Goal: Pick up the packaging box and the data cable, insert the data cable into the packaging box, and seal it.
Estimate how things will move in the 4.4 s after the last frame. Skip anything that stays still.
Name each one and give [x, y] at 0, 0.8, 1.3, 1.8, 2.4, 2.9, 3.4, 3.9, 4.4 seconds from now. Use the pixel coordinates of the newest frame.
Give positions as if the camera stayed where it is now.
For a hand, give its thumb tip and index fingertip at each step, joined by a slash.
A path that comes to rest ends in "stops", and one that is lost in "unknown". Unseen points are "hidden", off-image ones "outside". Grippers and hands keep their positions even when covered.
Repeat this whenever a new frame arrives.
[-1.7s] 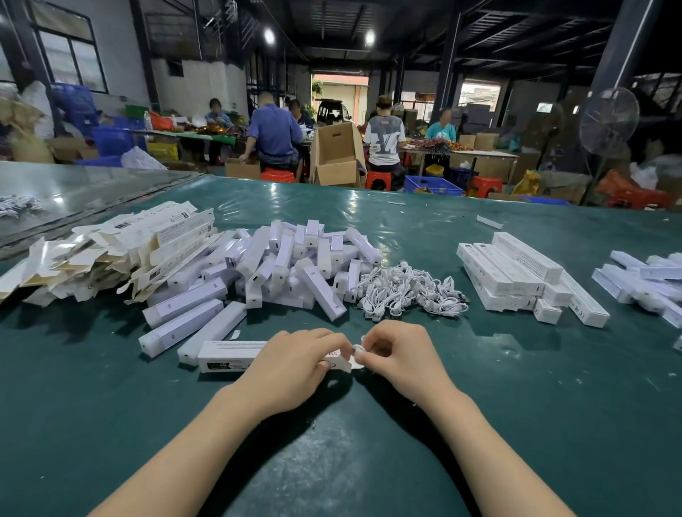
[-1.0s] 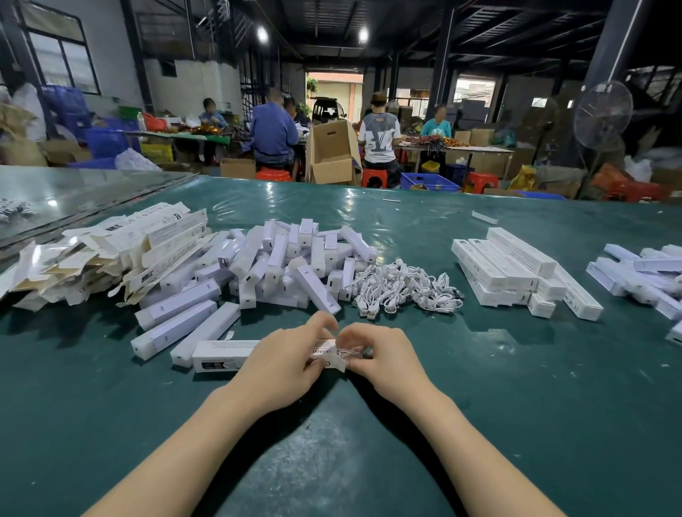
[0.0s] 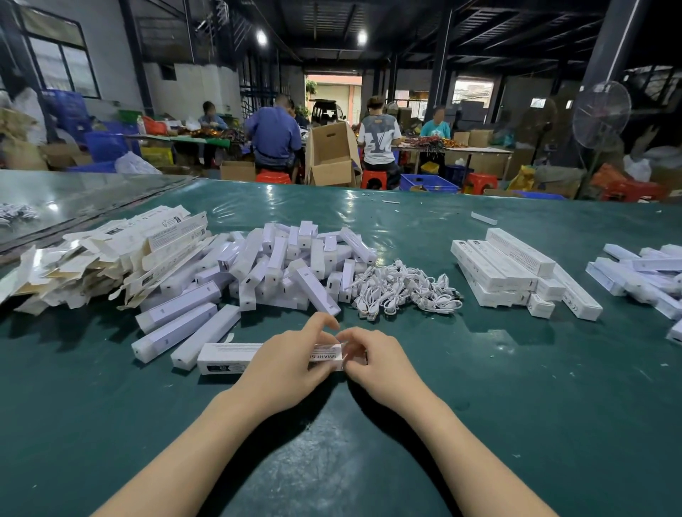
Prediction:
white packaging box: [271, 358] [270, 360] [261, 349] [267, 347] [274, 347] [267, 345] [264, 341] [261, 340] [328, 333]
left hand: [338, 359]/[337, 328] [338, 361]/[348, 338] [333, 343]/[334, 317] [335, 351]/[339, 321] [342, 360]/[338, 320] [340, 346]/[337, 304] [334, 336]/[322, 309] [325, 335]/[309, 324] [340, 338]/[331, 307]
right hand: [344, 360]/[329, 339] [342, 349]/[340, 347] [338, 339]/[329, 338] [338, 336]/[338, 333] [343, 327]/[356, 331] [338, 324]/[347, 342] [337, 320]/[333, 324] [330, 327]/[323, 326] [370, 309]/[385, 307]

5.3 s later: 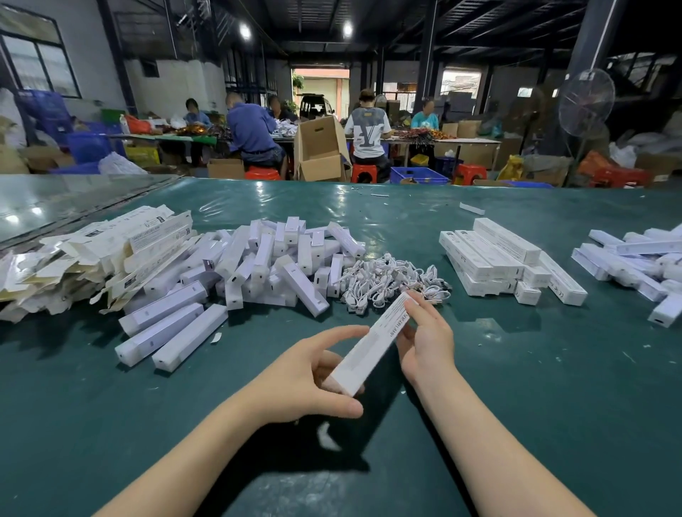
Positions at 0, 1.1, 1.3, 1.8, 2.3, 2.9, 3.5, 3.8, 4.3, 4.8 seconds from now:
white packaging box: [370, 346] [364, 339] [290, 298] [416, 233] [504, 240] stops
white packaging box: hidden hidden hidden hidden hidden hidden [158, 259] [262, 260] [383, 317] [378, 310]
left hand: [361, 412]/[377, 335] [375, 421]/[373, 313] [337, 355]/[299, 290] [317, 335]/[286, 282] [320, 333]/[294, 287] [231, 277]/[235, 267] [180, 281]/[151, 292] [242, 284]/[251, 266] [343, 356]/[350, 319] [337, 345]/[324, 324]
right hand: [399, 300]/[402, 291] [345, 298]/[359, 266] [303, 352]/[309, 336] [423, 272]/[438, 267] [489, 271]/[496, 254] [391, 331]/[380, 332] [388, 328]/[377, 331] [374, 314]/[372, 320] [387, 294]/[388, 302] [395, 298]/[392, 291]

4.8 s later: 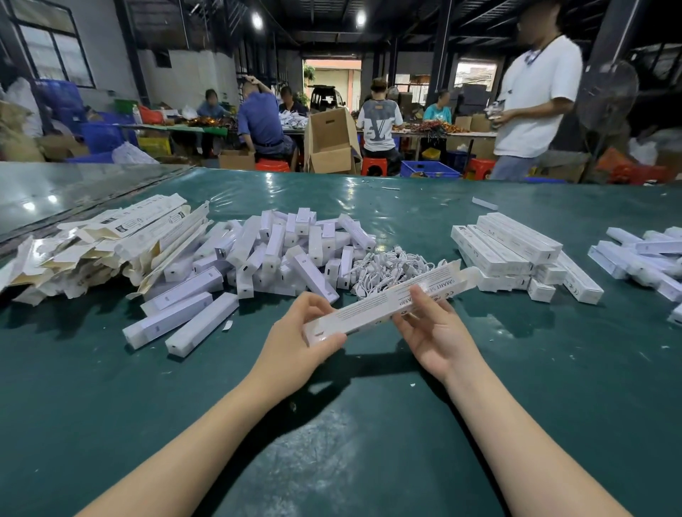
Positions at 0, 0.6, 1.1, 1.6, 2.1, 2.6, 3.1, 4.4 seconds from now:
white packaging box: [389, 303] [391, 306] [402, 305] [413, 309] [415, 306] [411, 306] [409, 306] [402, 301]
left hand: [348, 336]/[335, 315] [339, 331]/[331, 311] [328, 312]/[330, 310] [359, 346]/[347, 333] [343, 328]/[345, 327] [340, 320]/[333, 326] [334, 316]/[334, 318] [260, 310]/[240, 284]
right hand: [407, 291]/[404, 284] [411, 278]/[399, 282] [410, 283]/[391, 281] [420, 278]/[412, 294] [416, 274]/[410, 292] [420, 277]/[400, 292] [417, 276]/[396, 292] [375, 302]/[403, 292]

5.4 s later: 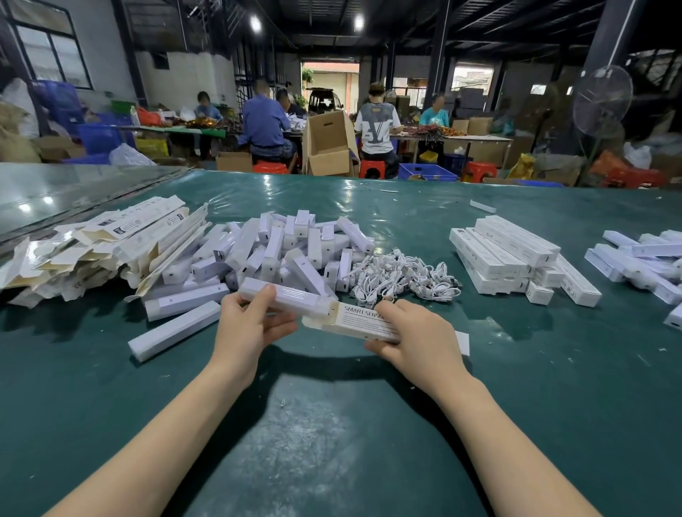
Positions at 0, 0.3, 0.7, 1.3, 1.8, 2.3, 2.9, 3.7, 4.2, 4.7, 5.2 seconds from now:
white packaging box: [396, 329] [399, 329] [407, 334] [406, 330] [403, 329] [389, 337] [364, 332] [326, 370] [291, 378] [270, 347] [269, 338]
white sensor light bar: [286, 298] [293, 299] [297, 330] [297, 294] [296, 297] [307, 300] hidden hidden hidden hidden hidden
coiled white data cable: hidden hidden hidden hidden hidden hidden hidden hidden hidden [389, 315] [375, 335]
left hand: [273, 283]/[276, 290] [280, 285]/[265, 292] [316, 339]/[301, 322] [297, 297]/[295, 292] [294, 298]/[292, 290] [312, 301]/[286, 279] [333, 313]/[312, 298] [306, 318]/[297, 311] [307, 314]/[324, 312] [293, 339]/[318, 316] [320, 341]/[323, 305]
right hand: [360, 336]/[374, 317] [360, 331]/[366, 305] [372, 335]/[376, 314] [362, 331]/[375, 311] [358, 328]/[372, 310] [338, 329]/[362, 318] [329, 322]/[335, 304] [359, 323]/[381, 294] [364, 317]/[384, 302] [397, 318]/[394, 312] [380, 328]/[360, 324]

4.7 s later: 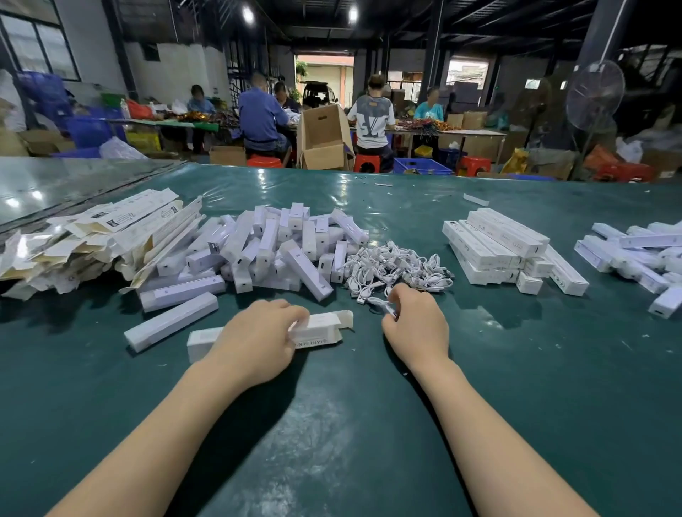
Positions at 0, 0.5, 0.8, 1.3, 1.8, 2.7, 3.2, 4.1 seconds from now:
coiled white data cable: [384, 305] [369, 324] [373, 324] [372, 328] [355, 319] [352, 329] [343, 327] [337, 333]
left hand: [289, 328]/[313, 307] [315, 331]/[318, 296] [314, 338]/[345, 303] [314, 336]/[354, 329] [309, 341]/[342, 337] [309, 343]/[339, 336] [312, 343]/[335, 316] [314, 342]/[330, 326]
right hand: [391, 308]/[388, 302] [375, 318]/[355, 314] [362, 334]/[357, 327] [362, 335]/[357, 326] [343, 325]/[356, 308] [341, 334]/[327, 332] [346, 325]/[343, 312] [343, 338]/[330, 335]

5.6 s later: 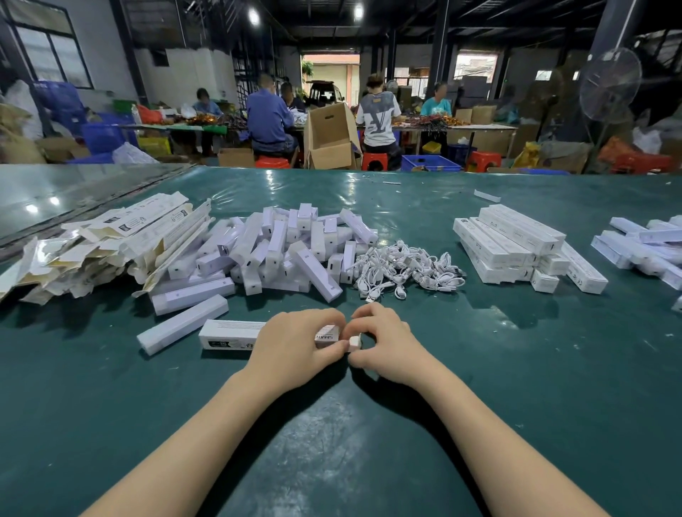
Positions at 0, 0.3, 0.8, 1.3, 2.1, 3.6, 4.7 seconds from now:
white packaging box: [272, 336] [273, 336] [273, 335] [275, 334] [266, 335] [273, 330] [339, 314]
left hand: [349, 336]/[347, 325] [340, 338]/[341, 324] [341, 352]/[327, 326] [351, 345]/[337, 323] [347, 342]/[339, 314] [338, 337]/[336, 319] [333, 324]/[325, 312]
right hand: [345, 351]/[334, 345] [346, 337]/[349, 324] [339, 340]/[340, 342] [350, 324]/[348, 327] [346, 341]/[331, 343] [340, 308]/[351, 321] [389, 287]/[397, 268]

